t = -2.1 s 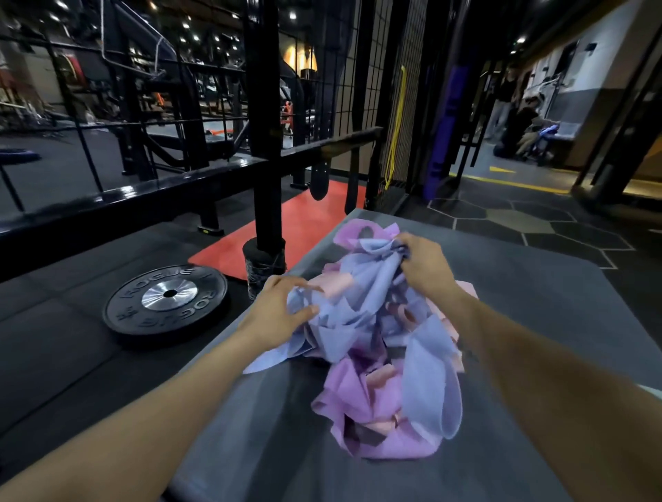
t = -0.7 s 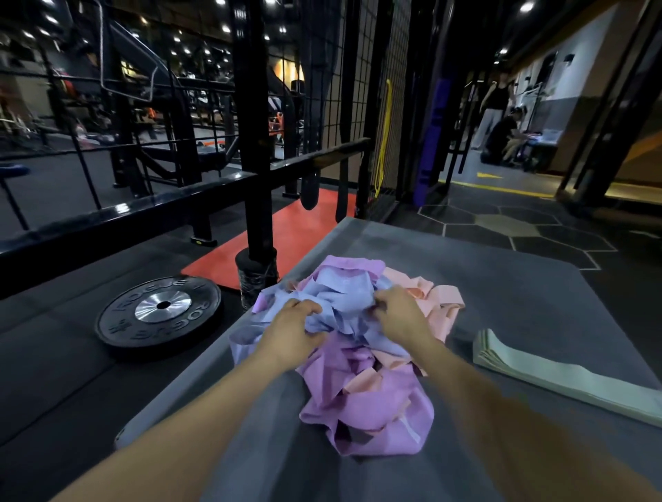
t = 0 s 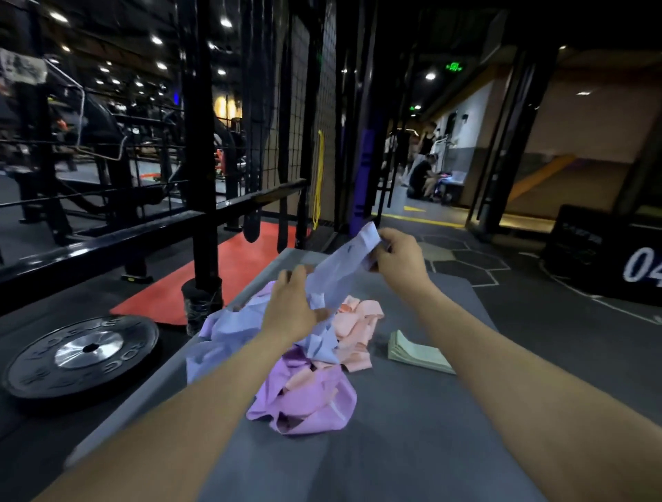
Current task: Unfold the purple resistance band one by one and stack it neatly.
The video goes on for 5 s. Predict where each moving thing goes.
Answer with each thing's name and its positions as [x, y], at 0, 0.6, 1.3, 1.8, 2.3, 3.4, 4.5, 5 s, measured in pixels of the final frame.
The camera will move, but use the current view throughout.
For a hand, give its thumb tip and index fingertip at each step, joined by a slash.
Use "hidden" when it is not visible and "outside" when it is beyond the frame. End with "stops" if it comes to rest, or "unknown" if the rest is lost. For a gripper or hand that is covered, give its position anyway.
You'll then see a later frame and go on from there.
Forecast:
lavender resistance band: [339, 266] [447, 359] [483, 409] [498, 432] [479, 446] [482, 417] [477, 430] [469, 405]
lavender resistance band: hidden [353, 359] [329, 393] stops
left hand: [328, 310]/[307, 275] [342, 323]/[342, 327] [451, 447]/[438, 409] [436, 413]/[441, 413] [401, 410]/[419, 418] [400, 376]/[397, 363] [397, 389]/[398, 390] [389, 376]/[386, 375]
right hand: [381, 250]/[367, 250] [492, 322]/[480, 328] [523, 402]/[512, 390] [580, 442]/[546, 427] [553, 453]/[519, 446] [575, 423]/[562, 413] [553, 437]/[556, 437] [547, 411]/[547, 409]

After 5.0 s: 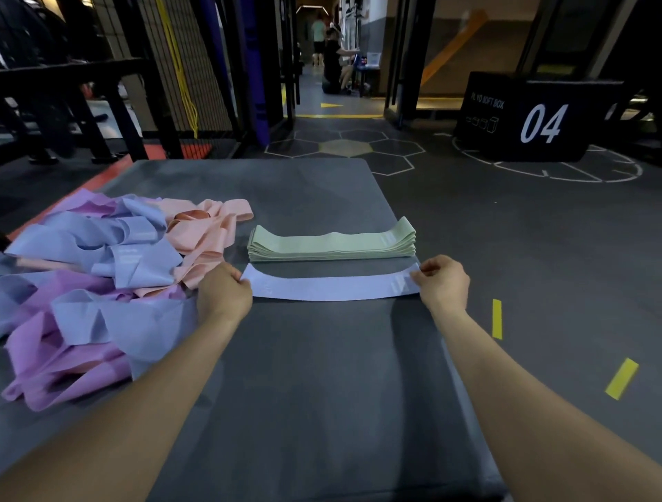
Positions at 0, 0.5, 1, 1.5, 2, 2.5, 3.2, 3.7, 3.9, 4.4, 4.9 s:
lavender resistance band: [134, 323] [134, 323] [134, 323] [134, 336] [174, 316] [256, 293] [307, 338] [302, 342] [304, 333] stops
left hand: [240, 280]/[240, 280] [240, 285]/[235, 278] [210, 284]/[214, 268] [98, 335]/[110, 318] [142, 309]/[150, 298] [242, 304]/[245, 267] [264, 324]/[266, 304] [255, 329]/[236, 337] [240, 294]/[221, 311] [236, 309]/[219, 324] [208, 333]/[193, 314]
right hand: [420, 271]/[421, 269] [414, 276]/[419, 275] [296, 289]/[307, 276] [101, 397]/[128, 362] [201, 300]/[185, 305] [320, 262]/[316, 267] [377, 309]/[377, 300] [402, 310]/[391, 303] [407, 312]/[395, 303] [414, 308]/[407, 306] [411, 320]/[412, 322]

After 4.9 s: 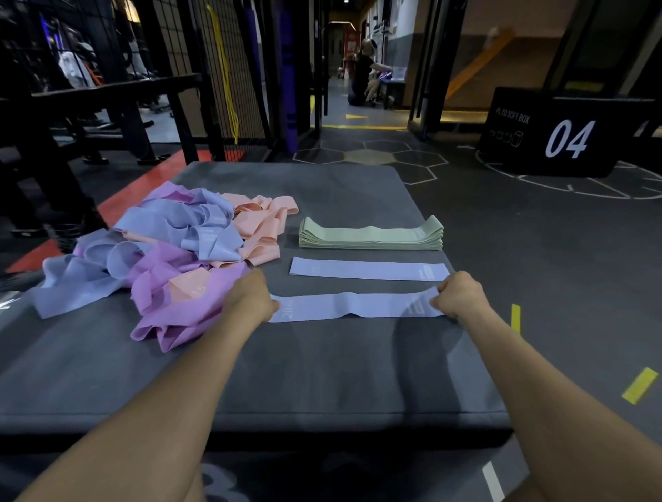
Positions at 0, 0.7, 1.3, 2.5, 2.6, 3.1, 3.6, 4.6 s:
lavender resistance band: [352, 305] [368, 262] [367, 268] [358, 268] stops
lavender resistance band: hidden hidden hidden [213, 242] [213, 242] [213, 242] [204, 239] [282, 213]
left hand: [271, 299]/[258, 284] [295, 246]/[289, 244] [294, 259]/[288, 257] [293, 254]/[290, 244] [281, 257]/[280, 244] [155, 270]/[151, 248] [170, 262]/[168, 242] [303, 221]/[274, 186]
right hand: [439, 298]/[440, 300] [448, 257]/[449, 257] [450, 269]/[447, 268] [406, 255]/[406, 246] [376, 255]/[378, 249] [238, 254]/[243, 243] [226, 242]/[226, 245] [304, 134]/[299, 138]

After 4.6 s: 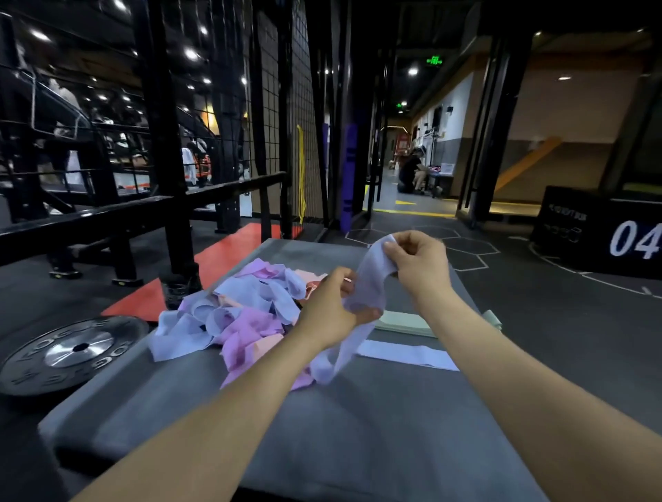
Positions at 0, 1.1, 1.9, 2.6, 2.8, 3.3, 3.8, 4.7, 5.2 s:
lavender resistance band: [362, 300] [384, 355] [376, 371] [359, 363] [366, 380] [368, 426] [384, 427] [370, 365] [418, 386]
left hand: [381, 310]/[358, 278] [375, 337]/[377, 337] [326, 304]/[330, 308] [289, 306]/[294, 309] [301, 332]/[304, 338] [297, 394]/[306, 380] [388, 429]/[389, 408] [369, 315]/[372, 291] [359, 290]/[383, 270]
right hand: [386, 243]/[385, 247] [407, 279]/[412, 281] [395, 345]/[402, 357] [413, 353]/[418, 357] [418, 360]/[422, 362] [432, 412]/[433, 406] [428, 418]/[448, 421] [382, 307]/[391, 296] [394, 279]/[416, 282]

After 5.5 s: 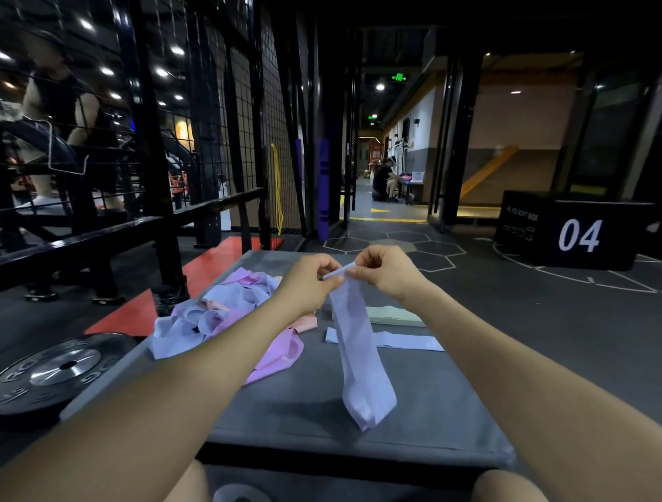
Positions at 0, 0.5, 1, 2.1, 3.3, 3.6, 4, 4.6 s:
lavender resistance band: [358, 347] [329, 328] [356, 325] [386, 328] [384, 338] stops
lavender resistance band: hidden hidden hidden [263, 301] [263, 301] [263, 303] [258, 296] [285, 293]
left hand: [340, 276]/[342, 276] [285, 278]/[290, 278] [291, 304]/[286, 301] [324, 335]/[328, 331] [239, 311]/[243, 298] [232, 313]/[235, 301] [232, 309]/[234, 298] [288, 278]/[277, 259]
right hand: [345, 272]/[358, 268] [353, 361]/[362, 353] [419, 356]/[417, 360] [447, 337]/[450, 340] [277, 311]/[278, 306] [272, 316]/[278, 313] [277, 301]/[278, 303] [292, 262]/[305, 269]

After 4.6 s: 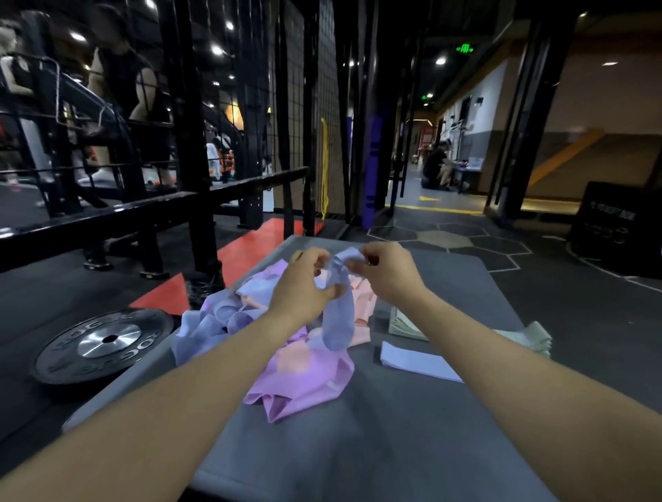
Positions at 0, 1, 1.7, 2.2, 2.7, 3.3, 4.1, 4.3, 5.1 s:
lavender resistance band: [338, 302] [391, 358] [418, 381] [446, 447] [433, 454] [418, 438] [429, 415] [432, 416] [447, 431]
left hand: [343, 284]/[330, 255] [384, 327]/[386, 348] [393, 398]/[383, 395] [374, 430]/[385, 431] [366, 434]/[371, 411] [342, 402]/[349, 413] [353, 392]/[368, 391] [360, 396]/[378, 386] [399, 427]/[394, 420]
right hand: [350, 262]/[370, 274] [433, 296]/[446, 319] [482, 308]/[500, 335] [515, 407]/[538, 424] [420, 432]/[414, 410] [419, 437]/[432, 448] [441, 414]/[459, 423] [450, 413]/[465, 420] [436, 401]/[451, 416]

